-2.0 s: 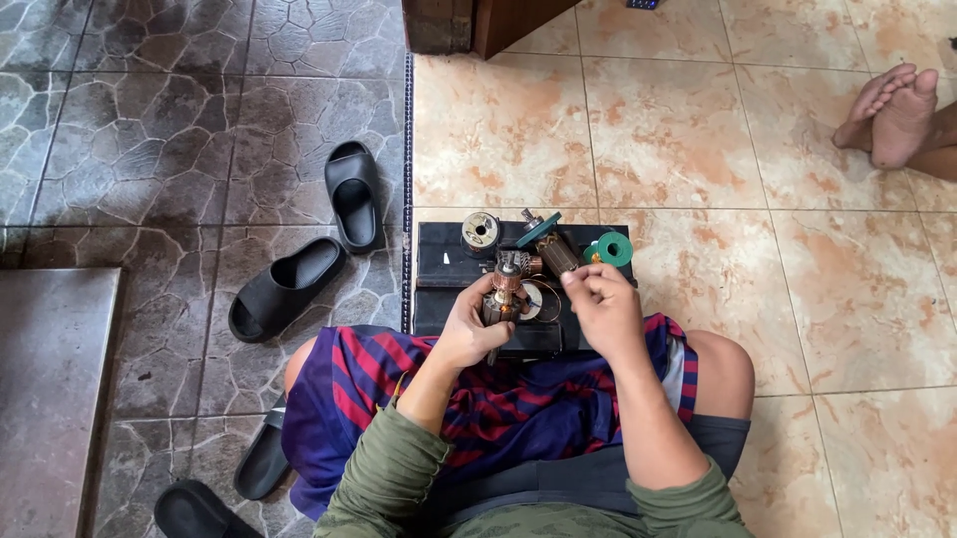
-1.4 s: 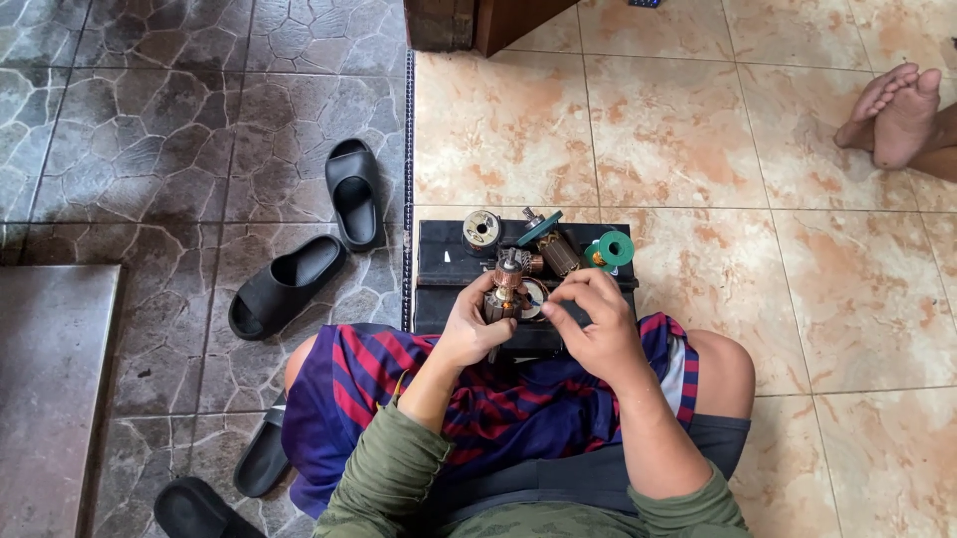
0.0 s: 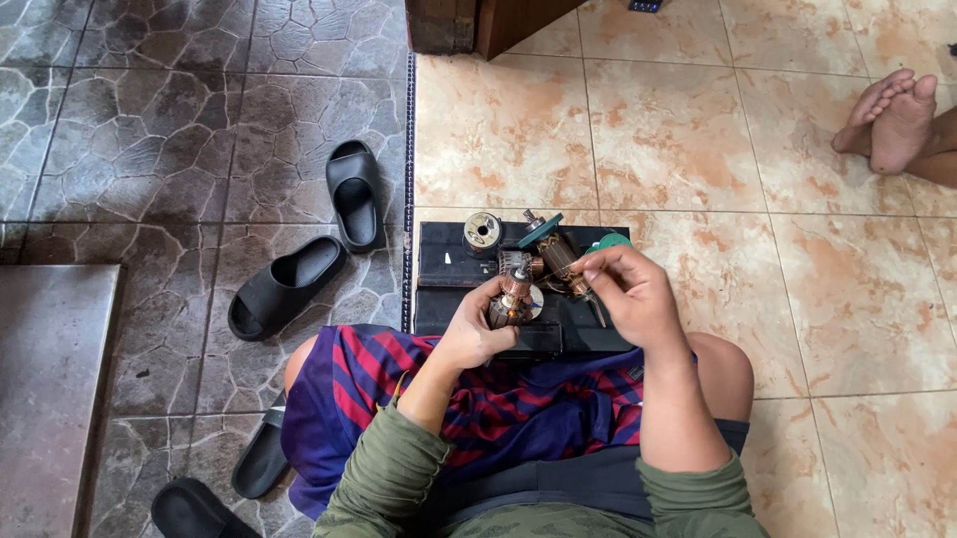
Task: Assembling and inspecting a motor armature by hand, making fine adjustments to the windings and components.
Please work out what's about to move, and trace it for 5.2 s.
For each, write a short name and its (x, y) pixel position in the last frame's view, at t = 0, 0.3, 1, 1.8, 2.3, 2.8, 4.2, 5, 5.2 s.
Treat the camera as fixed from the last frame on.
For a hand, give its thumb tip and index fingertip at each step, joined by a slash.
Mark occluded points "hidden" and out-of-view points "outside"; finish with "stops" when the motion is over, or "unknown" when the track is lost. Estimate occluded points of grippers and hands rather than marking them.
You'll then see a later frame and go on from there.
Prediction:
small copper-wound motor armature: (513, 300) (511, 299) (512, 301) (504, 299) (500, 299) (504, 303) (476, 292) stops
thin copper wire: (556, 275) (565, 268) (553, 264) (555, 274) (564, 279) (604, 254) hidden hidden hidden
left hand: (518, 328)/(528, 290) (517, 328)/(528, 291) (517, 333)/(527, 297) (512, 331)/(522, 293) (509, 326)/(517, 289) (509, 333)/(522, 299) (491, 310)/(485, 277) (498, 314)/(491, 283) (498, 314)/(494, 281)
right hand: (587, 273)/(586, 270) (608, 257)/(608, 243) (571, 278)/(574, 255) (652, 238)/(624, 227) (619, 256)/(606, 235) (676, 220)/(688, 205) (638, 260)/(649, 234) (493, 326)/(517, 287) (506, 327)/(512, 300)

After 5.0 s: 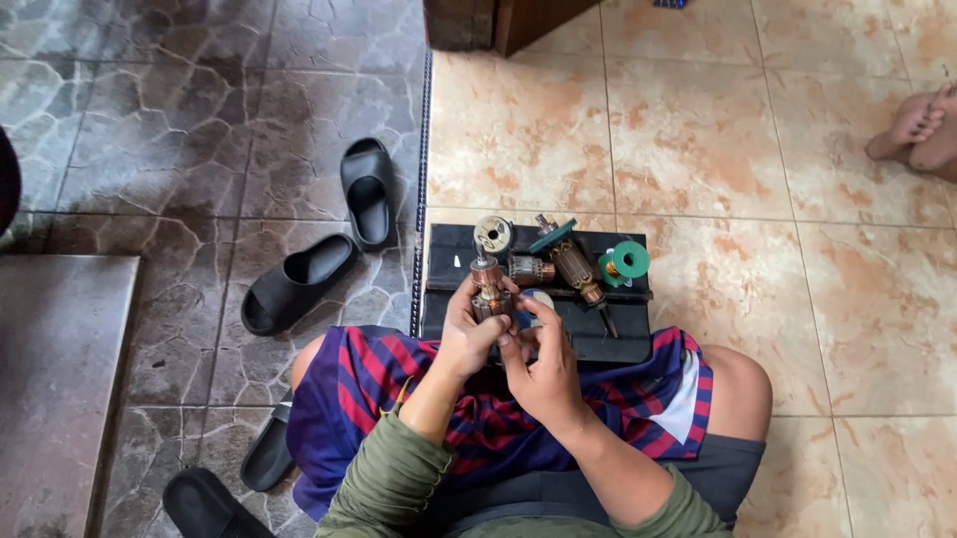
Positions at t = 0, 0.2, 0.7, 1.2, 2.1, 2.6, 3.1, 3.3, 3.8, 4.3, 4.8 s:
small copper-wound motor armature: (492, 294) (493, 298) (509, 301) (521, 299) (496, 294) (495, 295) (495, 300) (497, 304) (498, 303) (502, 303) (510, 298)
thin copper wire: hidden hidden (519, 313) (528, 314) hidden hidden (511, 318) (514, 324) (573, 314) (577, 317) (583, 311)
left hand: (509, 319)/(503, 288) (508, 320)/(506, 287) (523, 327)/(524, 296) (527, 325)/(537, 302) (496, 301)/(511, 284) (495, 299)/(510, 277) (495, 303)/(511, 284) (495, 303)/(513, 287) (495, 295)/(508, 282) (498, 293)/(510, 279) (505, 307)/(514, 276)
right hand: (503, 332)/(529, 293) (515, 334)/(523, 306) (525, 316)/(518, 312) (532, 309)/(531, 312) (502, 333)/(528, 308) (502, 330)/(521, 316) (525, 327)/(514, 327) (515, 329)/(510, 342) (520, 326)/(520, 351) (516, 329)/(522, 355) (518, 328)/(528, 351)

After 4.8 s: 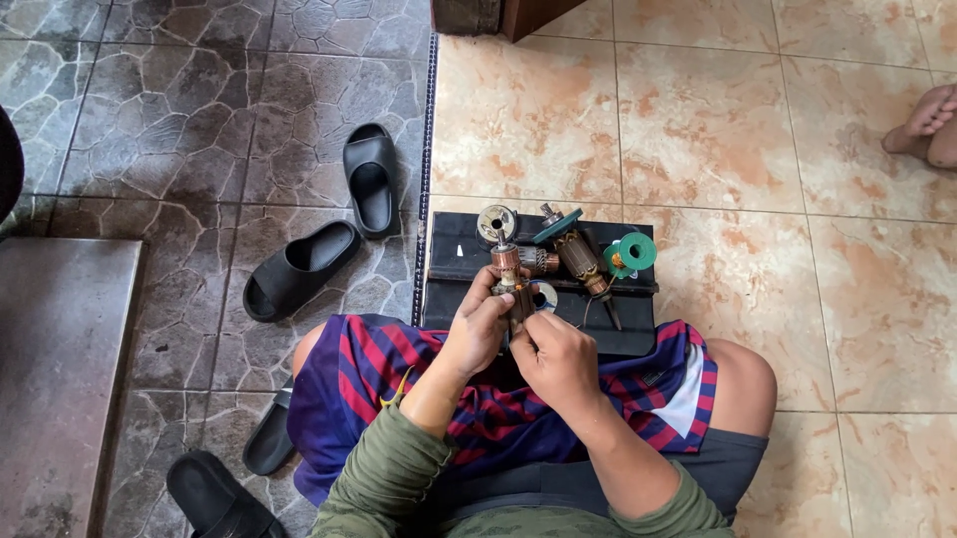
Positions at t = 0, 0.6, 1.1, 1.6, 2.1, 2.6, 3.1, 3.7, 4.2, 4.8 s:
small copper-wound motor armature: (513, 291) (518, 297) (533, 303) (539, 308) (519, 304) (514, 301) (505, 295) (522, 301) (531, 305) (507, 301)
thin copper wire: (588, 306) (587, 308) hidden hidden hidden (526, 309) hidden hidden (540, 308) (521, 315)
left hand: (508, 301)/(518, 270) (516, 296)/(524, 277) (532, 299)/(540, 282) (539, 315)/(552, 294) (522, 304)/(536, 293) (519, 299)/(534, 287) (496, 276)/(515, 270) (513, 286)/(532, 282) (532, 310)/(546, 295) (510, 297)/(522, 286)
right hand: (520, 323)/(531, 347) (531, 335)/(540, 357) (551, 310)/(543, 312) (555, 302)/(555, 302) (546, 307)/(544, 311) (534, 316)/(529, 313) (521, 322)/(518, 318) (533, 321)/(533, 320) (546, 306)/(550, 310) (529, 316)/(524, 316)

